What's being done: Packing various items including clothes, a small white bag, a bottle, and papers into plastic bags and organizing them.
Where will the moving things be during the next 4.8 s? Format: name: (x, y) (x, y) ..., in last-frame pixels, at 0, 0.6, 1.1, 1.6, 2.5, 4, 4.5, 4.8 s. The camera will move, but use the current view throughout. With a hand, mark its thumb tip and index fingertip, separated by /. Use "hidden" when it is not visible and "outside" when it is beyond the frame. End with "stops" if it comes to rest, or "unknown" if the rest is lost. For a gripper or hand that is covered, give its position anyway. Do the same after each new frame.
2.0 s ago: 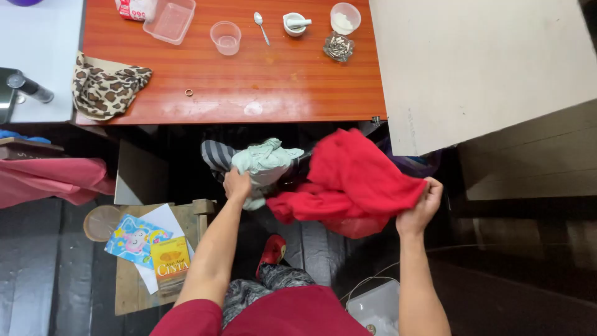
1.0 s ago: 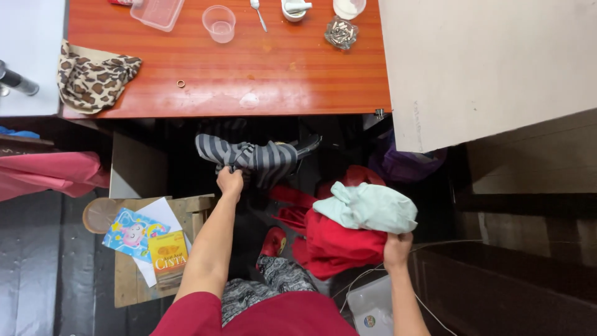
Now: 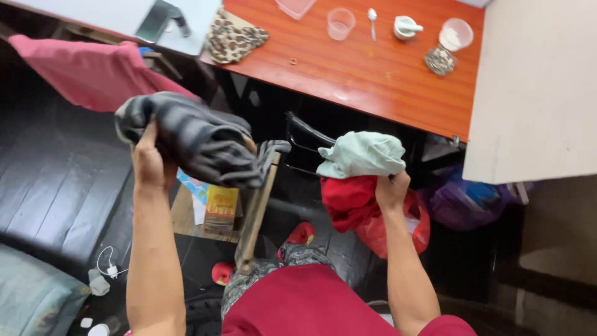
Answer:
red garment: (349, 201) (155, 156) outside (10, 259) outside outside outside outside
mint green garment: (364, 155) outside outside outside outside outside stops
grey and black striped garment: (198, 138) outside outside outside outside outside stops
left hand: (153, 117)/(171, 105) outside outside outside outside outside outside outside
right hand: (382, 165)/(382, 164) outside outside outside outside outside outside outside

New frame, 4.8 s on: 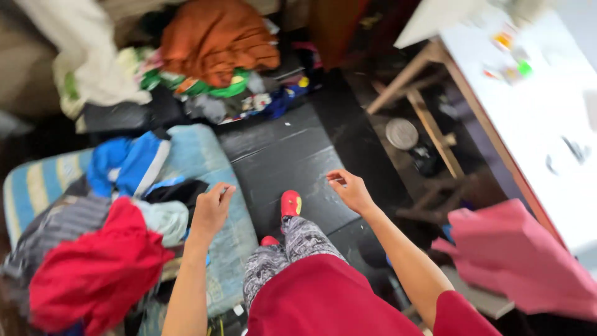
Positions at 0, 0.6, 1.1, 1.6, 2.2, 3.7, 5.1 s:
black plastic bag: (425, 161) (425, 161) (425, 161) (425, 161) (425, 161) (418, 185) (398, 186)
left hand: (233, 189)/(232, 191) (381, 189)/(378, 187) (437, 201)/(435, 199) (455, 190)/(452, 189) (396, 139)/(400, 137) (368, 167)/(371, 167) (395, 173)/(393, 174)
right hand: (331, 182)/(329, 176) (439, 226)/(436, 220) (481, 257)/(478, 258) (478, 259)/(472, 267) (430, 199)/(431, 200) (405, 186)/(408, 188) (390, 192)/(389, 189)

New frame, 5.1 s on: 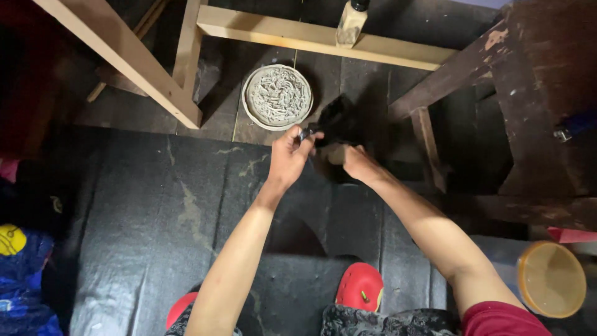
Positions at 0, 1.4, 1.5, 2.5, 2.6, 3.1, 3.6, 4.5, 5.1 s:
black plastic bag: (338, 129) (310, 202) (305, 203) (302, 198) (302, 199) (308, 217) (308, 215) (295, 181) (297, 199)
small knotted white bag: hidden (343, 151) (342, 146) (334, 150) (333, 152) (311, 163) (309, 167) (297, 186) (298, 195)
left hand: (312, 139)/(312, 145) (289, 177)/(273, 181) (286, 178)/(270, 184) (279, 179)/(264, 187) (280, 181)/(265, 188) (309, 201)/(280, 168) (297, 187)/(283, 171) (266, 181)/(264, 162) (256, 182)/(260, 183)
right hand: (343, 158)/(333, 153) (358, 135)/(344, 132) (358, 125)/(340, 126) (353, 133)/(338, 133) (350, 137)/(337, 136) (329, 146)/(314, 150) (325, 149)/(311, 154) (303, 185)/(297, 174) (327, 179)/(341, 169)

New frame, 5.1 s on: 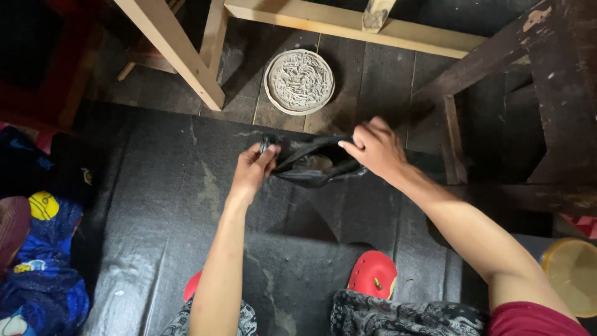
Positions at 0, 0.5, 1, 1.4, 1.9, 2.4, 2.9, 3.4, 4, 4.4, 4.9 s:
black plastic bag: (315, 161) (310, 162) (310, 168) (313, 166) (317, 162) (346, 153) hidden hidden hidden hidden hidden
left hand: (272, 149)/(276, 150) (279, 152)/(282, 170) (276, 151)/(275, 170) (282, 148)/(283, 166) (288, 147)/(288, 165) (300, 127)/(299, 141) unknown
right hand: (342, 150)/(356, 142) (324, 158)/(325, 140) (339, 183)/(329, 184) (329, 183)/(314, 160) (330, 178)/(320, 172) (415, 184)/(409, 177) unknown

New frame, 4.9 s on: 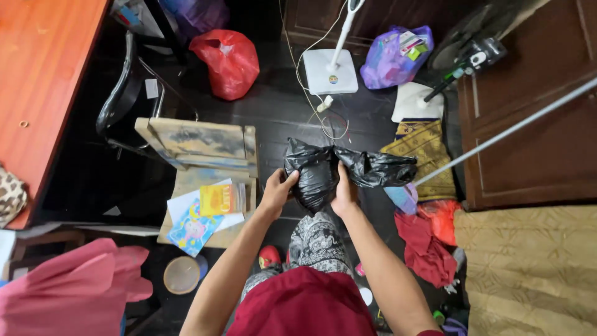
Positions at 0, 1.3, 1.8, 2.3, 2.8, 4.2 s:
black plastic bag: (319, 173) (308, 3) outside (265, 17) outside (229, 26)
red plastic bag: (227, 63) (227, 63) (227, 63) (243, 53) (240, 60) (241, 54)
left hand: (296, 173)/(297, 175) (266, 6)/(270, 12) outside (222, 5)/(216, 5) (220, 38)/(218, 33) (219, 45)/(213, 41)
right hand: (342, 163)/(334, 160) outside outside (274, 20)/(266, 14) (226, 0)/(225, 2) (249, 6)/(247, 1)

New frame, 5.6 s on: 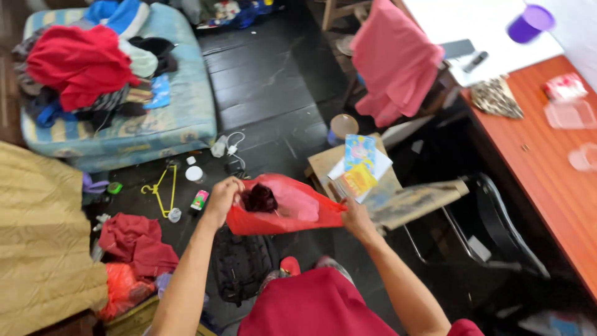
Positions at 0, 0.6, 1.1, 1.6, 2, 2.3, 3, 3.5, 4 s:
red plastic bag: (283, 206) (255, 103) (263, 38) outside outside outside outside outside outside
left hand: (237, 186)/(242, 190) (203, 89)/(208, 92) (220, 39)/(223, 40) outside outside outside outside outside outside
right hand: (346, 209)/(343, 201) (316, 88)/(318, 94) (318, 42)/(320, 38) outside outside outside outside outside (325, 9)/(325, 13)

